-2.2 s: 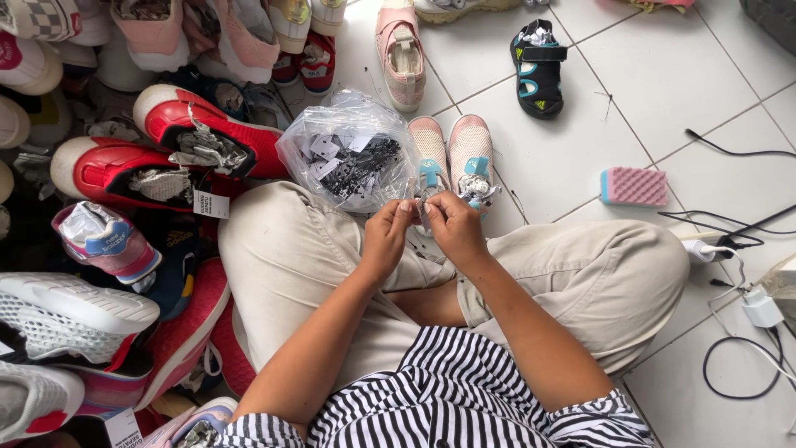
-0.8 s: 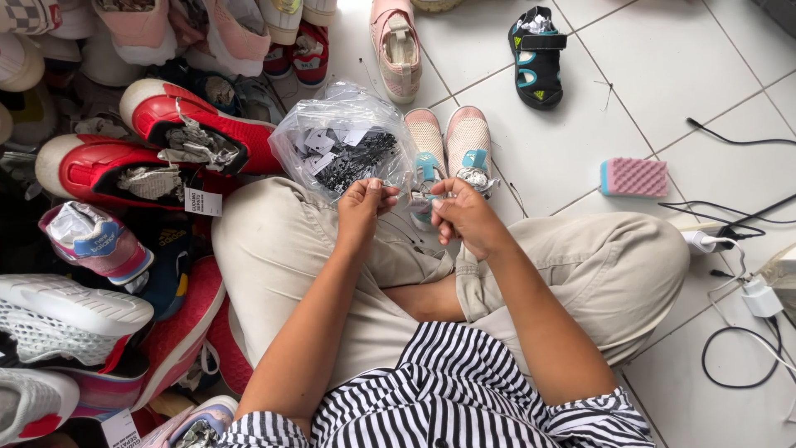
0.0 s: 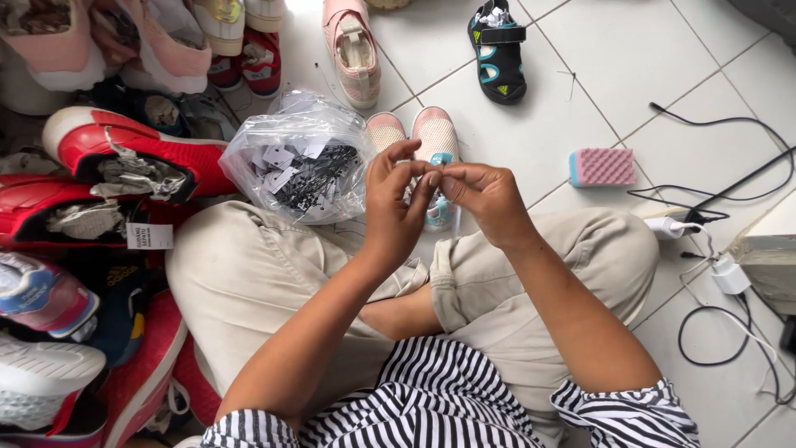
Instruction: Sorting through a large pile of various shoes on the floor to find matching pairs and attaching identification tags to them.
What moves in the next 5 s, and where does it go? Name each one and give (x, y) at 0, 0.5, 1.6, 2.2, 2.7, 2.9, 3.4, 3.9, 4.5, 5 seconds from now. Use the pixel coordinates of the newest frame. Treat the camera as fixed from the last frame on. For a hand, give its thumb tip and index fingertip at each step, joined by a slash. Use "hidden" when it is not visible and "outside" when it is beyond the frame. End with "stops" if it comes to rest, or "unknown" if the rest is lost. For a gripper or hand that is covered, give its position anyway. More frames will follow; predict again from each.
pink mesh shoe with blue trim: (437, 149) (437, 149) (437, 148) (437, 143) (436, 137) (436, 135) (434, 124) stops
white paper tag: (456, 218) (491, 192) (485, 190) (491, 191) (475, 182) (468, 178) (461, 165) hidden hidden hidden
thin black tag fastener: (439, 169) (457, 159) (456, 164) (463, 165) (457, 164) (450, 162) (447, 157) (456, 154) (445, 152) (440, 152)
left hand: (433, 173)/(433, 172) (444, 149)/(445, 153) (438, 163)/(443, 152) (439, 165)/(445, 150) (438, 164)/(446, 154) (436, 163)/(442, 156) (428, 151)/(434, 149) (436, 154)/(435, 152) (434, 156)/(434, 151) (436, 155)/(438, 158)
right hand: (437, 177)/(429, 173) (469, 155)/(464, 160) (466, 160)/(460, 165) (480, 162)/(474, 165) (465, 160)/(459, 162) (457, 159)/(451, 163) (459, 139)/(453, 142) (472, 127)/(472, 120) (452, 147)/(446, 139) (449, 147)/(444, 144)

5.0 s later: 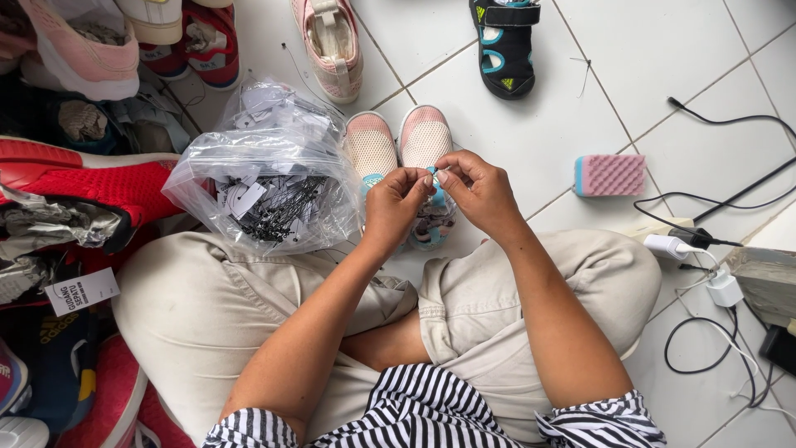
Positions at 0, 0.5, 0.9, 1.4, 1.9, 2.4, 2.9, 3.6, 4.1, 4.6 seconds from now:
pink mesh shoe with blue trim: (371, 156) (371, 156) (371, 156) (371, 156) (371, 156) (376, 171) (378, 193) (362, 223) (308, 278) outside
pink mesh shoe with blue trim: (427, 157) (427, 157) (427, 157) (427, 157) (427, 157) (431, 181) (431, 185) (427, 206) (439, 206) (139, 105)
left hand: (429, 177)/(431, 179) (430, 179)/(433, 186) (425, 180)/(430, 189) (428, 182)/(424, 169) (425, 184)/(430, 191) (394, 205)/(393, 192) (380, 215)/(361, 224) (407, 251)/(390, 241) (355, 316)/(346, 314) (33, 98)/(8, 73)
right hand: (444, 171)/(437, 166) (440, 170)/(438, 172) (436, 176)/(435, 181) (440, 171)/(437, 170) (434, 175)/(429, 182) (440, 186)/(447, 171) (451, 206)/(464, 188) (410, 244)/(452, 193) (394, 274)/(450, 228) (49, 152)/(159, 109)

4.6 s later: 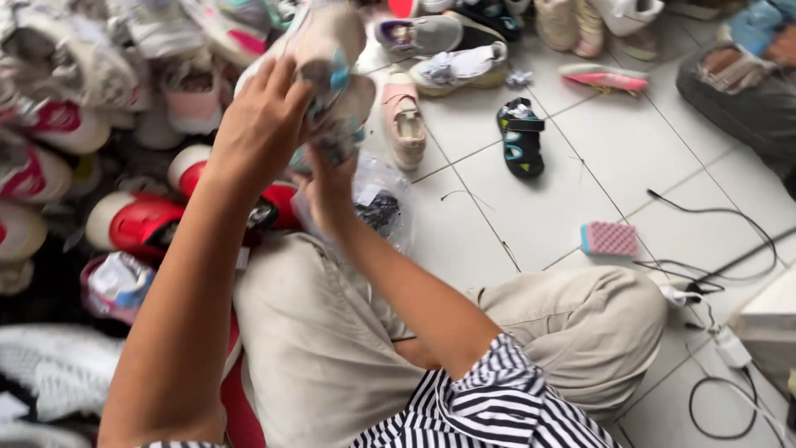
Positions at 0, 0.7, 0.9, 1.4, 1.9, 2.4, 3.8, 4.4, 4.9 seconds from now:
pink mesh shoe with blue trim: (311, 52) (321, 132) (316, 134) (313, 148) stops
pink mesh shoe with blue trim: (338, 122) (336, 185) stops
clear plastic bag of tags: (371, 209) (394, 211) (389, 211) (392, 220) (384, 226) stops
black sandal with teal trim: (521, 137) (521, 137) (521, 137) (521, 137) (517, 144) (455, 129) (457, 152) (481, 219) (461, 245)
black sandal with teal trim: (488, 17) (488, 17) (488, 17) (488, 17) (488, 17) (488, 17) (535, 114) (513, 197) (491, 215)
left hand: (298, 108)/(303, 93) (296, 172)/(294, 155) (336, 188)/(339, 156) (367, 184)/(376, 165) (482, 173)/(477, 158) (463, 147)/(433, 135) (467, 160)/(426, 153) (483, 229)/(467, 221) (454, 254)/(434, 240)
right hand: (302, 132)/(338, 130) (354, 236)/(359, 209) (390, 226)/(386, 224) (448, 190)/(458, 168) (507, 165)/(527, 168) (507, 119)/(503, 116) (548, 146)/(544, 153) (518, 225)/(519, 222) (490, 259)/(511, 230)

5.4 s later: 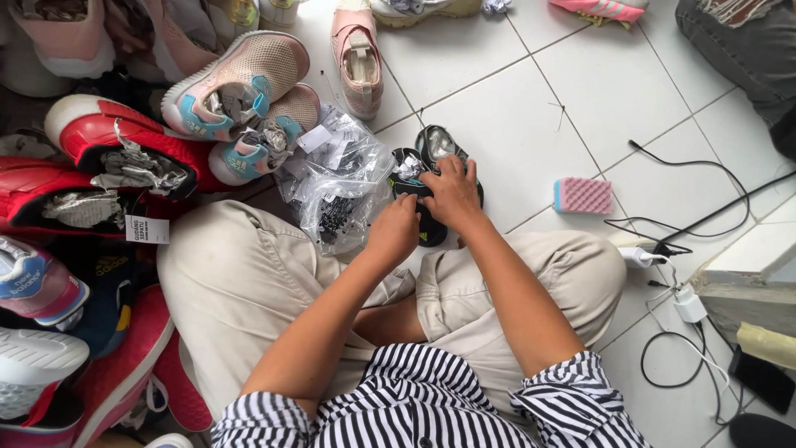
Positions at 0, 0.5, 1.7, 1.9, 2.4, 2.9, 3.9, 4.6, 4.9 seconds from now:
black sandal with teal trim: (415, 194) (431, 164) (405, 168) (399, 166) (416, 155) (379, 166) stops
black sandal with teal trim: (448, 162) (459, 194) (405, 211) (401, 210) (395, 193) (370, 203) stops
thin black tag fastener: hidden hidden hidden hidden hidden hidden (365, 237) (413, 230) (408, 224)
left hand: (416, 215)/(412, 197) (326, 184)/(323, 151) (342, 186)/(338, 189) (330, 176)/(329, 173) (308, 162)/(315, 157) (312, 159)/(315, 151) (340, 180)/(336, 170) (329, 182)/(328, 171) (342, 184)/(327, 164)
right hand: (421, 200)/(424, 179) (444, 169)/(461, 157) (442, 212)/(416, 169) (446, 202)/(422, 191) (434, 197)/(432, 179) (345, 190)/(349, 182) (371, 246)/(369, 241) (428, 239)/(431, 239) (415, 232)/(415, 234)

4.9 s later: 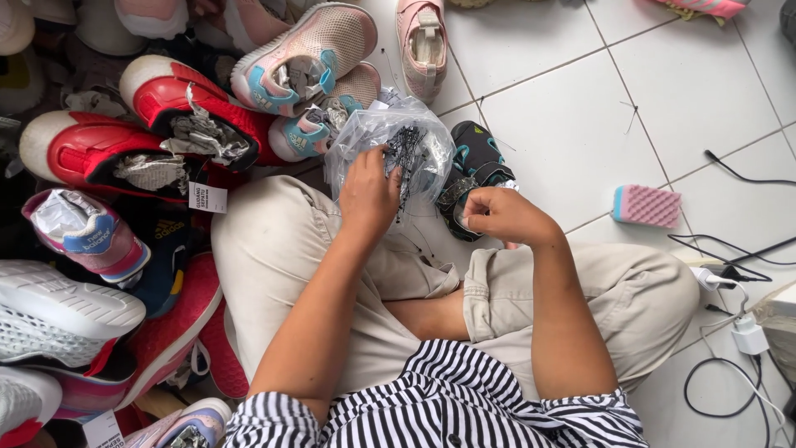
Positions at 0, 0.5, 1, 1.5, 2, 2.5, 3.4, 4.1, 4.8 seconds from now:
thin black tag fastener: (464, 220) (464, 200) (460, 188) hidden hidden hidden hidden (426, 169) (435, 166)
white paper tag: hidden hidden hidden hidden hidden hidden hidden (411, 171) (427, 162)
left hand: (397, 172)/(384, 149) (406, 183)/(410, 180) (414, 173)/(416, 168) (418, 176)/(426, 174) (390, 195)/(399, 166) (384, 176)/(390, 181) (394, 167)/(384, 167) (393, 167)/(393, 177) (390, 195)/(389, 197)
right hand: (471, 230)/(470, 232) (469, 199)/(472, 203) (465, 194)/(465, 197) (433, 185)/(432, 157) (433, 182)/(436, 180) (425, 222)/(418, 218) (428, 223)/(428, 222) (436, 177)/(433, 179) (437, 176)/(435, 174)

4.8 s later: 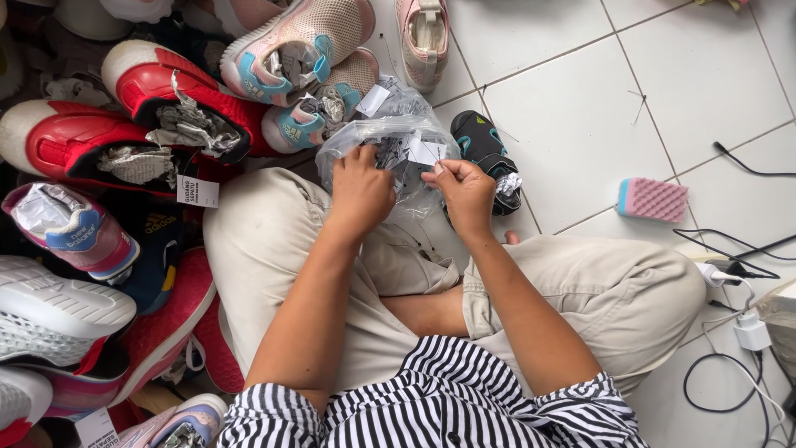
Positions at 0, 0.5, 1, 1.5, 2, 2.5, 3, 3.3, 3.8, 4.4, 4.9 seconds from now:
thin black tag fastener: (434, 156) (424, 162) (414, 169) (404, 176) (415, 171) (419, 170) (423, 170) (425, 170) (444, 181) (478, 210) (477, 209)
white paper tag: hidden hidden (398, 149) (402, 139) (388, 154) (414, 152) (402, 156) (400, 152) (397, 159) (473, 204) (474, 205)
left hand: (388, 186)/(386, 187) (385, 176)/(387, 175) (386, 165)/(382, 161) (393, 153)/(394, 155) (384, 149)/(386, 152) (420, 165)/(409, 146) (385, 137)/(414, 132) (384, 135)/(411, 126) (384, 143)/(403, 126) (467, 205)/(480, 188) (472, 210)/(483, 197)
right hand: (437, 166)/(435, 164) (419, 184)/(420, 179) (427, 175)/(426, 174) (409, 183)/(410, 178) (412, 183)/(411, 179) (412, 176)/(410, 179) (401, 196)/(398, 192) (428, 176)/(432, 173) (452, 190)/(452, 180) (482, 213)/(484, 216) (477, 215)/(476, 215)

